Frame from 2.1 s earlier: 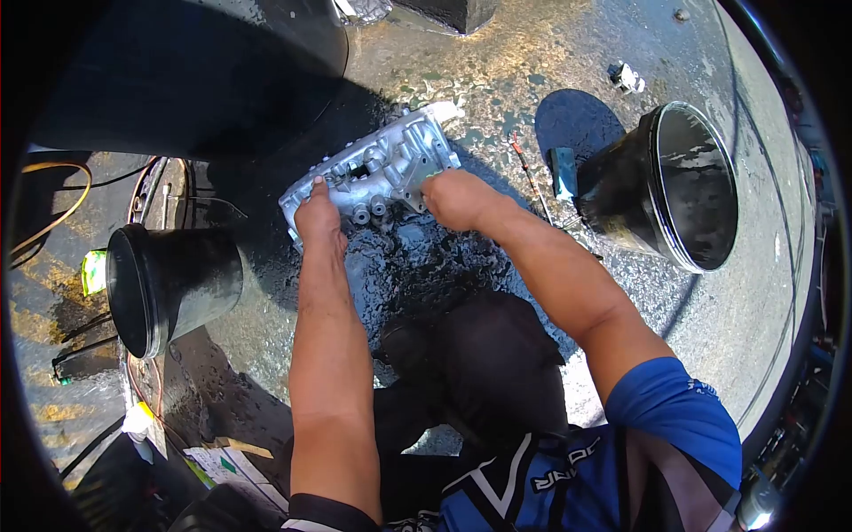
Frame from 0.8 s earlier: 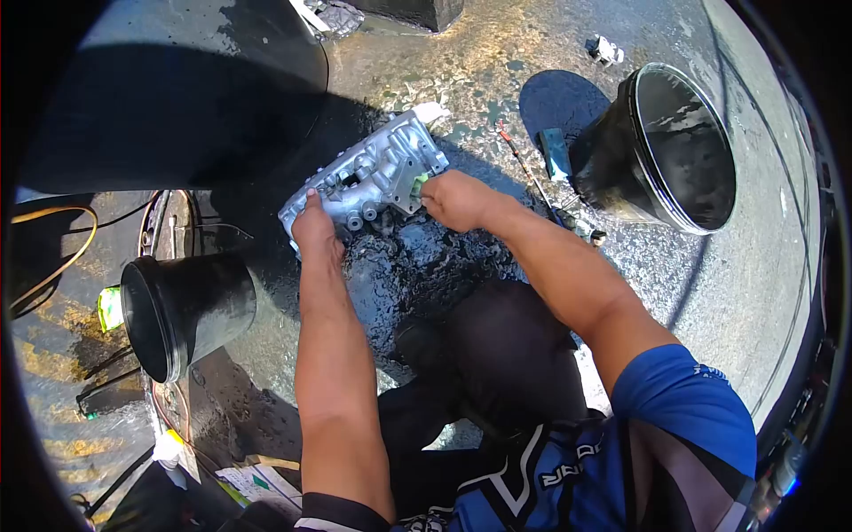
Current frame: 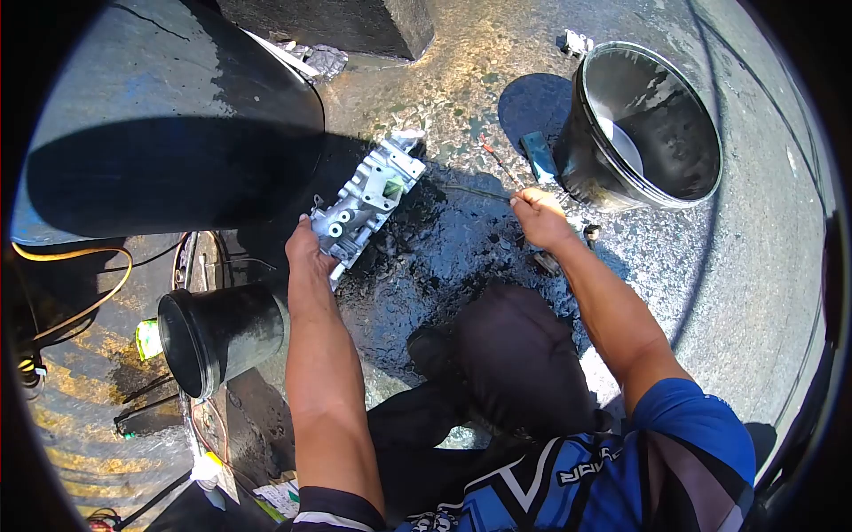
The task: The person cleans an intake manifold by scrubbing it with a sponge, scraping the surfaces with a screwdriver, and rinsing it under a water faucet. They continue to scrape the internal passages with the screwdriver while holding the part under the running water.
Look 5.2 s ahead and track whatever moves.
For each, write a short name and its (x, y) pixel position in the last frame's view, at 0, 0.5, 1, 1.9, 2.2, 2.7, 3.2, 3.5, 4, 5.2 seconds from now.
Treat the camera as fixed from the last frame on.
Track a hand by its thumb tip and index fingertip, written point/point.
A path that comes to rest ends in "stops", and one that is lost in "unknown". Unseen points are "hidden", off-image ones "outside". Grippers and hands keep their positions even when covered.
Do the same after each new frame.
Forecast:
silver aluminium intake manifold: (369, 202) (347, 253) (352, 250) (335, 265) (325, 270) (272, 407) (205, 484) (195, 477) (189, 470) (186, 422)
thin metal screwdriver: (490, 194) (548, 232) (548, 228) hidden hidden hidden hidden hidden hidden hidden
left hand: (305, 215)/(320, 216) (281, 268)/(296, 267) (280, 266)/(296, 268) (281, 277)/(294, 275) (274, 272)/(286, 271) (230, 402)/(240, 401) (183, 476)/(190, 477) (183, 479)/(186, 481) (180, 475)/(180, 475) (177, 431)/(183, 431)
right hand: (511, 202)/(512, 207) (568, 233)/(567, 231) (563, 236)/(561, 229) (555, 225)/(554, 216) (567, 227)/(565, 199) (455, 270)/(449, 227) (188, 394)/(196, 374) (138, 406)/(140, 398) (114, 455)/(105, 448) (114, 433)/(113, 430)

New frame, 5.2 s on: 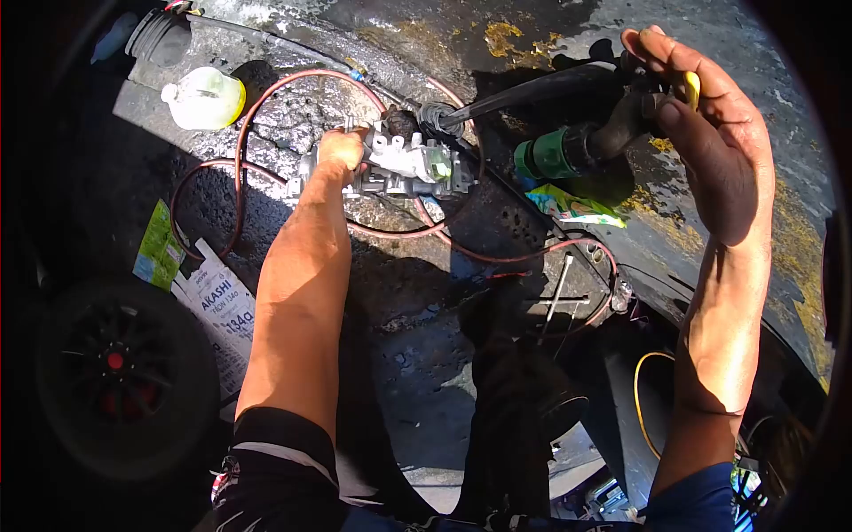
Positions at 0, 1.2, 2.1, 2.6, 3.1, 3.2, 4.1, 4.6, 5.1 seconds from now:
silver aluminium intake manifold: (389, 164) (391, 133) (383, 141) stops
brass faucet T-handle: (688, 88) (697, 124) stops
left hand: (365, 133)/(354, 129) (373, 109)/(346, 100) (439, 123)/(452, 126) (468, 209)/(461, 196) (324, 466)/(331, 475) (359, 522)/(369, 528) outside/(387, 526) (144, 398)/(157, 387) (476, 153)/(482, 166)
right hand: (668, 109)/(653, 29) (443, 125)/(429, 124) (439, 158)/(430, 160) (435, 156)/(430, 166) (452, 184)/(450, 186) (453, 187)/(451, 189) (463, 158)/(458, 167) (476, 149)/(473, 164) (472, 161)/(464, 162)

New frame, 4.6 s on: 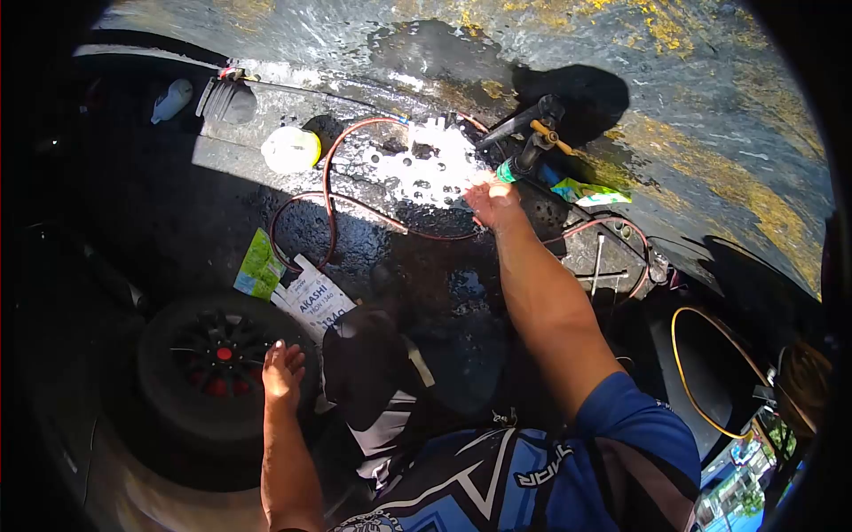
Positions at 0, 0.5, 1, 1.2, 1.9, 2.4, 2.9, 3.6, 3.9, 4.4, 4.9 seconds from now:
silver aluminium intake manifold: (429, 162) (429, 162) (429, 162) (440, 159) (468, 198) (467, 192) (464, 203) (454, 212) (456, 203) (447, 193) (423, 168)
left hand: (284, 341)/(289, 339) (491, 168)/(498, 175) (399, 129)/(382, 130) (419, 118)/(412, 134) (434, 160)/(432, 168) (432, 157)/(432, 165) (417, 166)/(426, 171) (404, 186)/(408, 196) (410, 179)/(413, 189) (424, 167)/(420, 176) (463, 165)/(451, 167)
right hand: (487, 166)/(486, 176) (488, 174)/(485, 175) (471, 163)/(492, 162) (470, 159)/(492, 173) (496, 211)/(506, 214) (496, 203)/(508, 200) (484, 210)/(498, 217) (475, 208)/(490, 214) (486, 198)/(497, 203) (498, 196)/(494, 196) (488, 168)/(482, 174)

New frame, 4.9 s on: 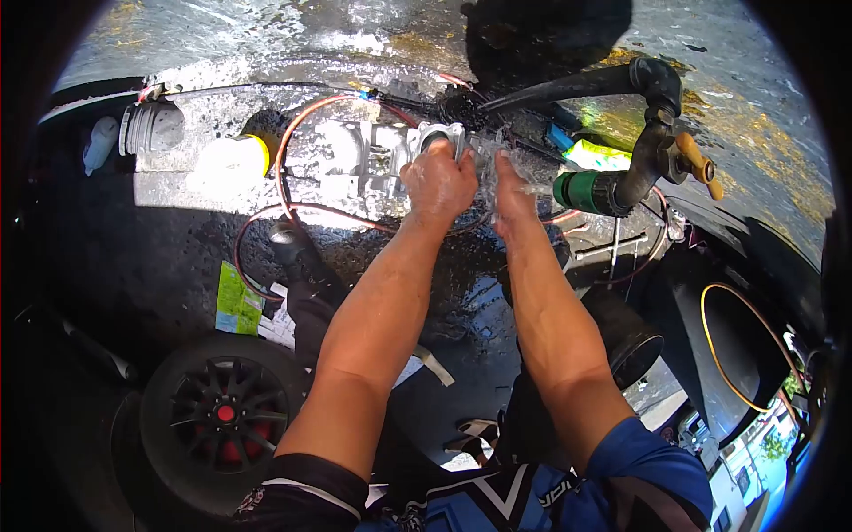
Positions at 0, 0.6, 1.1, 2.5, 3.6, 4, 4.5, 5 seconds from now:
silver aluminium intake manifold: (406, 162) (438, 110) (412, 111) (446, 157) (447, 137) (442, 147) (447, 162) (436, 176)
left hand: (469, 156)/(450, 160) (523, 137)/(512, 129) (485, 129)/(489, 120) (442, 175)/(427, 161) (476, 168)/(457, 153) (506, 197)/(491, 150) (531, 195)/(516, 186) (489, 194)/(473, 186)
right hand: (503, 153)/(492, 159) (466, 260)/(457, 232) (486, 110)/(486, 109) (505, 178)/(502, 156) (508, 165)/(507, 136) (501, 157)/(510, 144) (525, 177)/(509, 178) (484, 155)/(482, 170)

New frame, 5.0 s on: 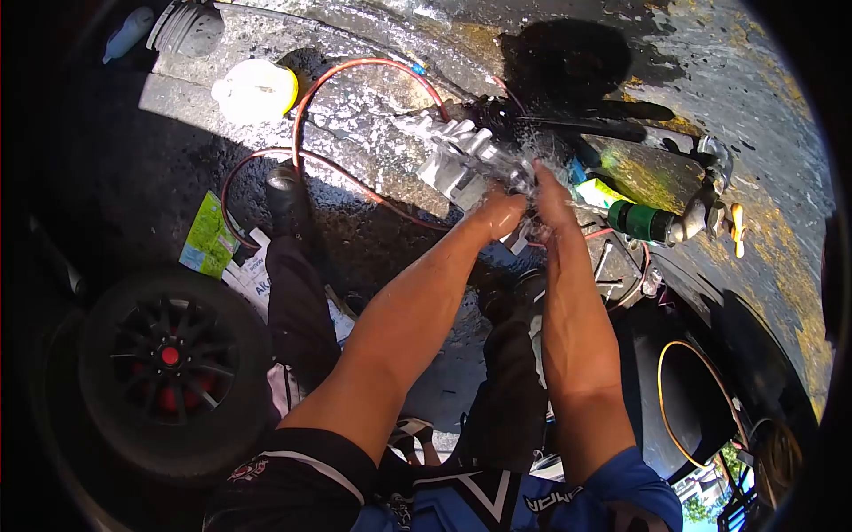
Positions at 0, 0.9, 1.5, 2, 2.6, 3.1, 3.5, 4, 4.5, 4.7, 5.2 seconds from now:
silver aluminium intake manifold: (473, 166) (455, 182) (473, 205) (457, 203) (460, 175) (503, 177) (517, 171) (482, 184) (499, 197) (487, 189) (476, 205)
left hand: (526, 199)/(505, 187) (471, 199)/(440, 178) (534, 195)/(525, 182) (427, 192)/(436, 184) (445, 217)/(447, 195) (499, 238)/(498, 213) (511, 177)/(496, 162) (498, 118)/(491, 126) (532, 165)/(511, 119) (529, 172)/(506, 145) (571, 197)/(559, 197)
right hand: (531, 162)/(517, 175) (481, 231)/(492, 195) (498, 268)/(508, 227) (493, 275)/(505, 224) (502, 121)/(496, 124) (539, 203)/(543, 180) (534, 214)/(541, 185) (523, 233)/(533, 206) (528, 236)/(538, 214) (511, 256)/(527, 233) (554, 257)/(544, 248)

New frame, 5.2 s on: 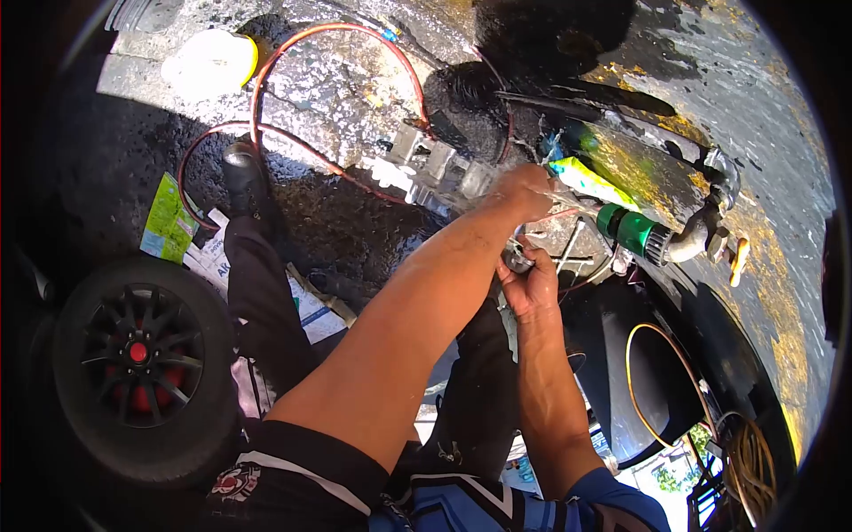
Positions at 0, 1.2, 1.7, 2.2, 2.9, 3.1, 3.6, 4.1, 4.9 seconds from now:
silver aluminium intake manifold: (446, 186) (451, 196) (442, 199) (430, 195) (418, 196) (417, 197) (414, 195) (416, 192) (443, 182)
blue sponge: (550, 149) (550, 149) (552, 147) (552, 138) (439, 180) (437, 169) (427, 159) (424, 189) (428, 71)
left hand: (550, 183)/(537, 180) (506, 275)/(450, 208) (504, 275)/(460, 218) (503, 267)/(447, 208) (490, 284)/(447, 230) (487, 288)/(445, 235) (481, 292)/(434, 235) (471, 294)/(423, 235) (488, 219)/(399, 189)
right hand: (529, 246)/(518, 235) (504, 245)/(480, 248) (543, 161)/(548, 161) (550, 141)/(556, 139) (444, 179)/(452, 176) (438, 169)/(446, 162) (424, 171)/(421, 168) (429, 212)/(430, 210) (494, 165)/(505, 166)

